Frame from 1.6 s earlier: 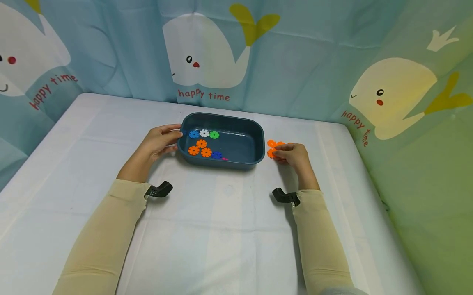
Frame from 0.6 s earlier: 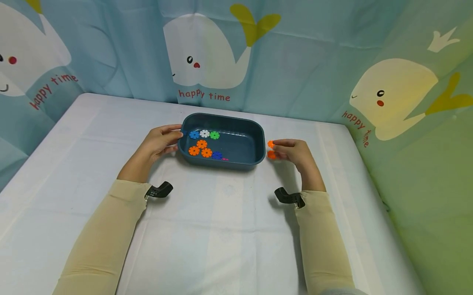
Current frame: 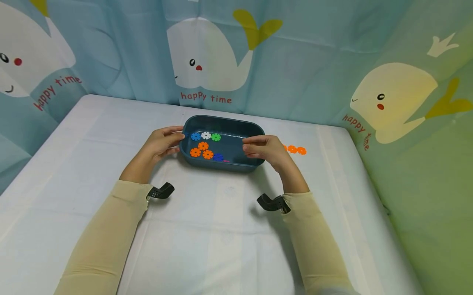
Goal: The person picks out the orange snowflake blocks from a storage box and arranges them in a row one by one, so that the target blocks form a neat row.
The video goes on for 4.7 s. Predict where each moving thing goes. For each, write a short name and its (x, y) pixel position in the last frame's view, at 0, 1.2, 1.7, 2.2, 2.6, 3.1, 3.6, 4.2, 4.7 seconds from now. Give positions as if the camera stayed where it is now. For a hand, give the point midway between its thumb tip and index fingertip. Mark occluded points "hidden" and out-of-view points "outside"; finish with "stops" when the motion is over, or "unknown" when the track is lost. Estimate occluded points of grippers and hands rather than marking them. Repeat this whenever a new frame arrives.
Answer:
orange snowflake block: (208, 155) (208, 155) (207, 154) (207, 154) (207, 154) (208, 153) (209, 151) (218, 149) (229, 146)
right hand: (252, 145) (219, 150) (216, 153) (216, 154) (216, 154) (217, 152) (220, 149) (229, 148) (240, 145)

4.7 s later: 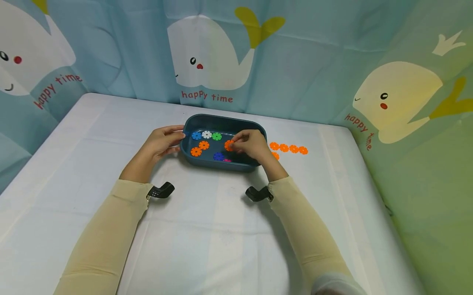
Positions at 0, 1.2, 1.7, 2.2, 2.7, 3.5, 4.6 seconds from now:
orange snowflake block: (230, 146) (249, 142) (255, 142) (263, 141) (274, 142) (283, 149) (285, 155)
right hand: (241, 145) (260, 139) (267, 140) (276, 140) (287, 140) (296, 147) (298, 154)

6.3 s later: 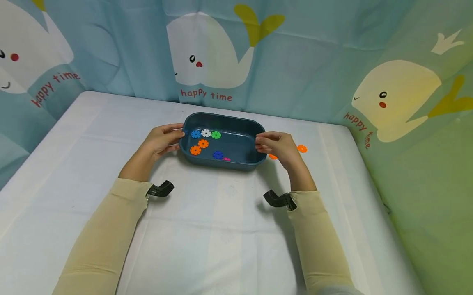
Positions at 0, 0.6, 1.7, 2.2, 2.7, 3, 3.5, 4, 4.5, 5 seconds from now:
right hand: (266, 138) (243, 139) (218, 139) (215, 139) (212, 141) (213, 143) (213, 144) (214, 143) (215, 142) (217, 141)

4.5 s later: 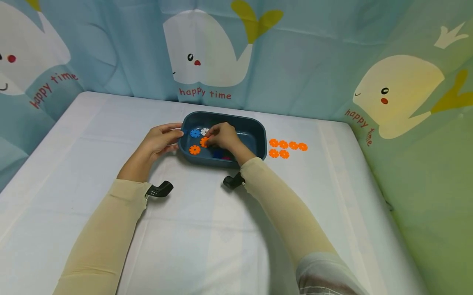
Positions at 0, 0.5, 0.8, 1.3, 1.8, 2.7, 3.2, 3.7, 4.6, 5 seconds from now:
orange snowflake block: (205, 142) (206, 142) (207, 142) (212, 141) (219, 141) (229, 138) (234, 137) (242, 137) (256, 138) (263, 137)
right hand: (215, 141) (216, 140) (218, 140) (224, 139) (229, 139) (240, 136) (245, 135) (254, 135) (268, 136) (275, 136)

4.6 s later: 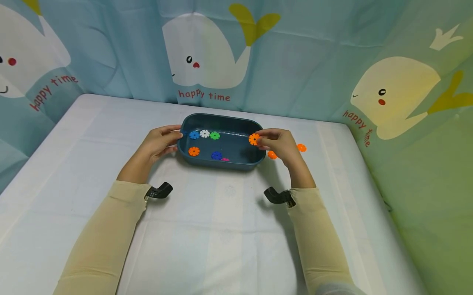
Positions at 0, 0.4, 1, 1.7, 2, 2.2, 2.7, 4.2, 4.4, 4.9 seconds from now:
orange snowflake block: (254, 139) (261, 138) (274, 140) (288, 143) (292, 146) (293, 148) (293, 152) (293, 157) stops
right hand: (267, 137) (274, 137) (287, 137) (300, 140) (304, 144) (305, 146) (307, 151) (304, 144) (298, 140) (280, 138)

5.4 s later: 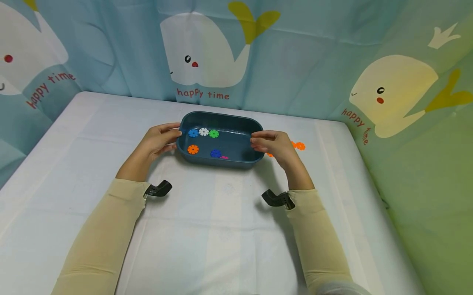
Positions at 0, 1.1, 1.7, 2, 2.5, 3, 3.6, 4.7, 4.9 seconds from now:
right hand: (262, 138) (218, 144) (208, 144) (206, 145) (204, 145) (203, 147) (203, 148) (204, 145) (205, 144)

